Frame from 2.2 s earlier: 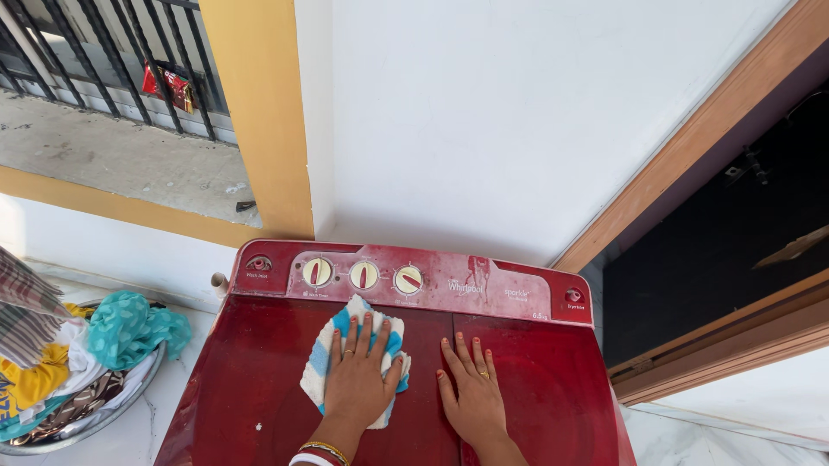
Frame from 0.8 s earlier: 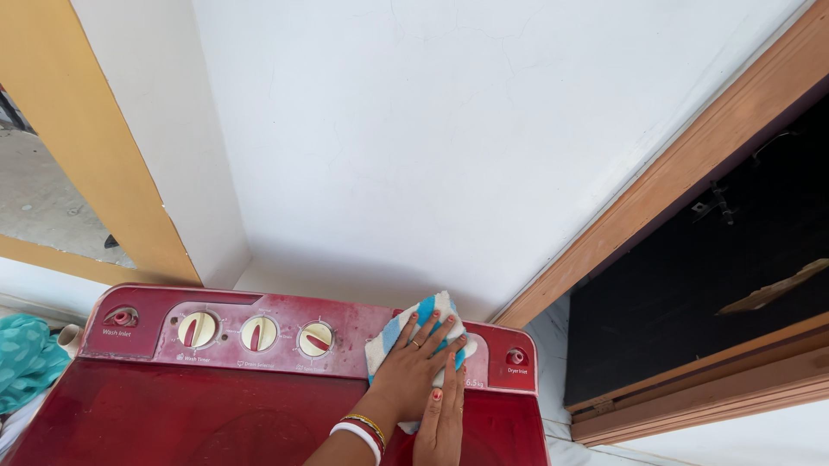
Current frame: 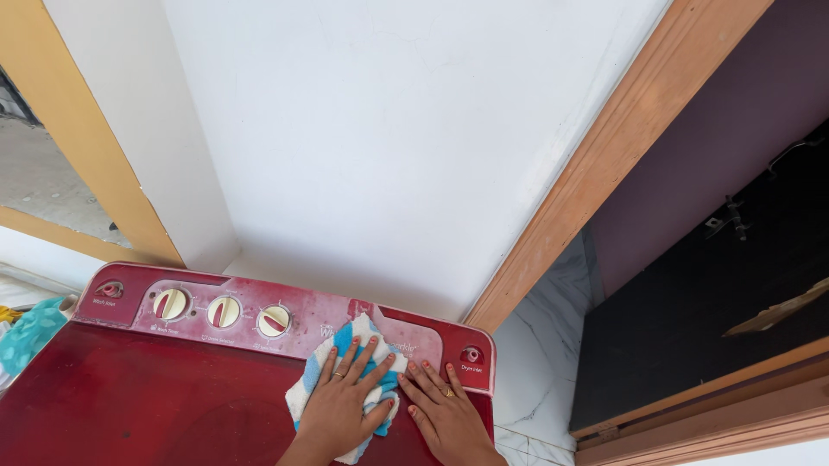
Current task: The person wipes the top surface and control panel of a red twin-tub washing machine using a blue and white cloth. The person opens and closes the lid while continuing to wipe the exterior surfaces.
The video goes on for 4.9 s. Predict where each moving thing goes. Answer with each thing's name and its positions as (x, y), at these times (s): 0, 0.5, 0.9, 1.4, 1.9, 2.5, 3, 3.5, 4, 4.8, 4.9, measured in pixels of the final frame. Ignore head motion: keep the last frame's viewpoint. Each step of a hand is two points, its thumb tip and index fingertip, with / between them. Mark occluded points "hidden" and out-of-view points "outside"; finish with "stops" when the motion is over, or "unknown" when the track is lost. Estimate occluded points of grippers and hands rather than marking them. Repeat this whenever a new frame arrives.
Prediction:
blue and white striped cloth: (345, 384) (399, 376) (319, 422) (400, 438) outside outside outside outside outside outside (419, 446)
left hand: (388, 404)/(389, 358) (436, 387)/(432, 338) (368, 410)/(346, 370) (448, 435)/(429, 388) outside (460, 460)/(420, 441) (432, 433)/(396, 459) (436, 431)/(393, 447) (406, 445)/outside (419, 415)/(377, 440) (425, 395)/(388, 414)
right hand: (412, 404)/(405, 372) (436, 382)/(438, 345) (439, 382)/(438, 346) (441, 385)/(433, 349) (458, 392)/(437, 361) (487, 403)/(452, 366) (486, 364)/(463, 357) (474, 359)/(461, 357) (456, 358)/(458, 351) (463, 348)/(464, 345) (466, 350)/(464, 346)

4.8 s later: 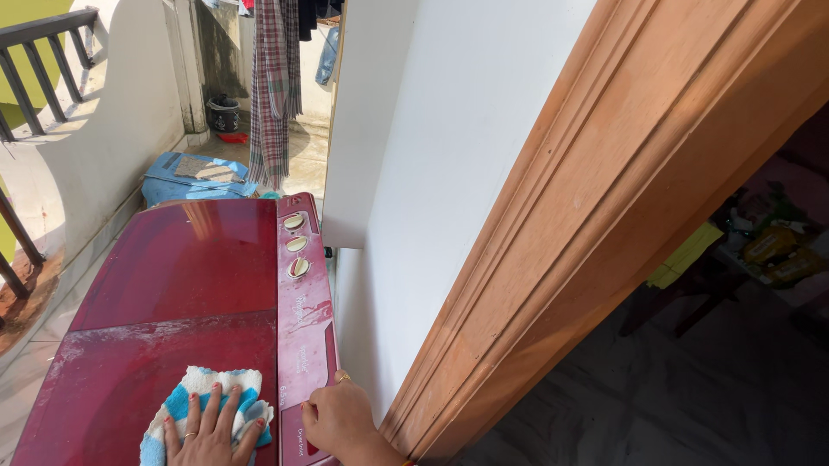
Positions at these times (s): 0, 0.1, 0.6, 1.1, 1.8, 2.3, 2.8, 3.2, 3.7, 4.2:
blue and white striped cloth: (207, 427) (225, 423) (214, 421) (233, 419) (255, 394) (254, 400) (211, 426) (213, 405) (71, 444) (100, 442)
left hand: (260, 426)/(235, 389) (275, 418)/(254, 385) (270, 413)/(250, 379) (282, 440)/(268, 397) (302, 398)/(297, 356) (308, 400)/(299, 359) (262, 433)/(262, 391) (264, 409)/(266, 372) (141, 429)/(138, 389) (177, 440)/(170, 392)
right hand: (307, 405)/(315, 413) (304, 407)/(313, 412) (311, 424)/(322, 421) (295, 389)/(303, 396) (291, 375)/(296, 352) (287, 379)/(294, 351) (279, 387)/(285, 370) (276, 385)/(282, 374) (267, 387)/(276, 372) (219, 401)/(219, 367)

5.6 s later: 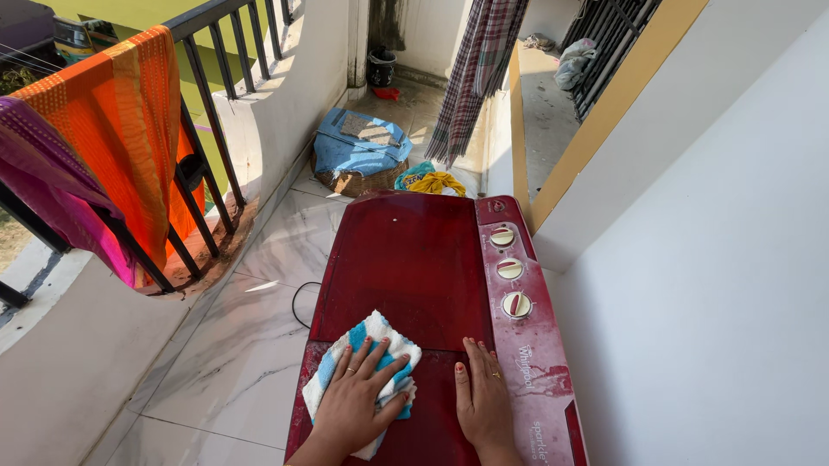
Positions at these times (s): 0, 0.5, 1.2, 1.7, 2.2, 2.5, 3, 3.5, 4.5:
blue and white striped cloth: (363, 381) (401, 403) (386, 388) (384, 357) (460, 361) (459, 322) (445, 281) (450, 315) (442, 236)
left hand: (407, 399)/(409, 359) (445, 431)/(448, 389) (427, 419)/(438, 378) (417, 388)/(429, 353) (490, 385)/(503, 365) (491, 351)/(495, 319) (469, 299)/(480, 284) (459, 342)/(485, 335) (461, 252)/(480, 245)
right hand: (462, 366)/(471, 341) (472, 362)/(474, 338) (472, 353)/(472, 332) (478, 396)/(501, 379) (488, 404)/(510, 386) (492, 400)/(512, 382) (457, 366)/(488, 358) (471, 347)/(491, 345) (444, 287)/(480, 290)

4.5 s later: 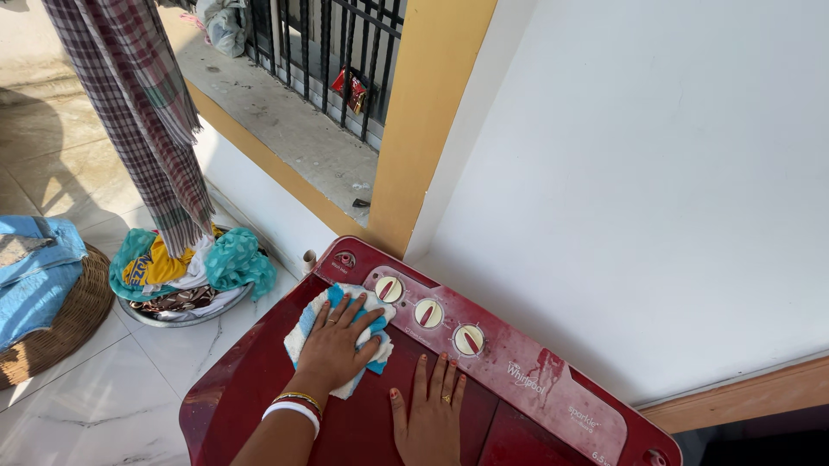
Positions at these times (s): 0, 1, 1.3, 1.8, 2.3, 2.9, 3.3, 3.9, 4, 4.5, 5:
blue and white striped cloth: (338, 338) (262, 365) (335, 422) (302, 429) (282, 457) outside outside outside outside outside outside
left hand: (378, 338)/(381, 309) (303, 356)/(290, 318) (377, 435)/(377, 384) (345, 419)/(324, 375) (330, 450)/(319, 397) outside outside/(341, 451) outside outside outside/(498, 460) outside/(468, 426)
right hand: (397, 388)/(429, 355) (402, 379)/(432, 348) (400, 384)/(427, 352) (418, 458)/(427, 418) (431, 457)/(432, 423) outside outside outside outside outside/(562, 445) outside/(558, 446)

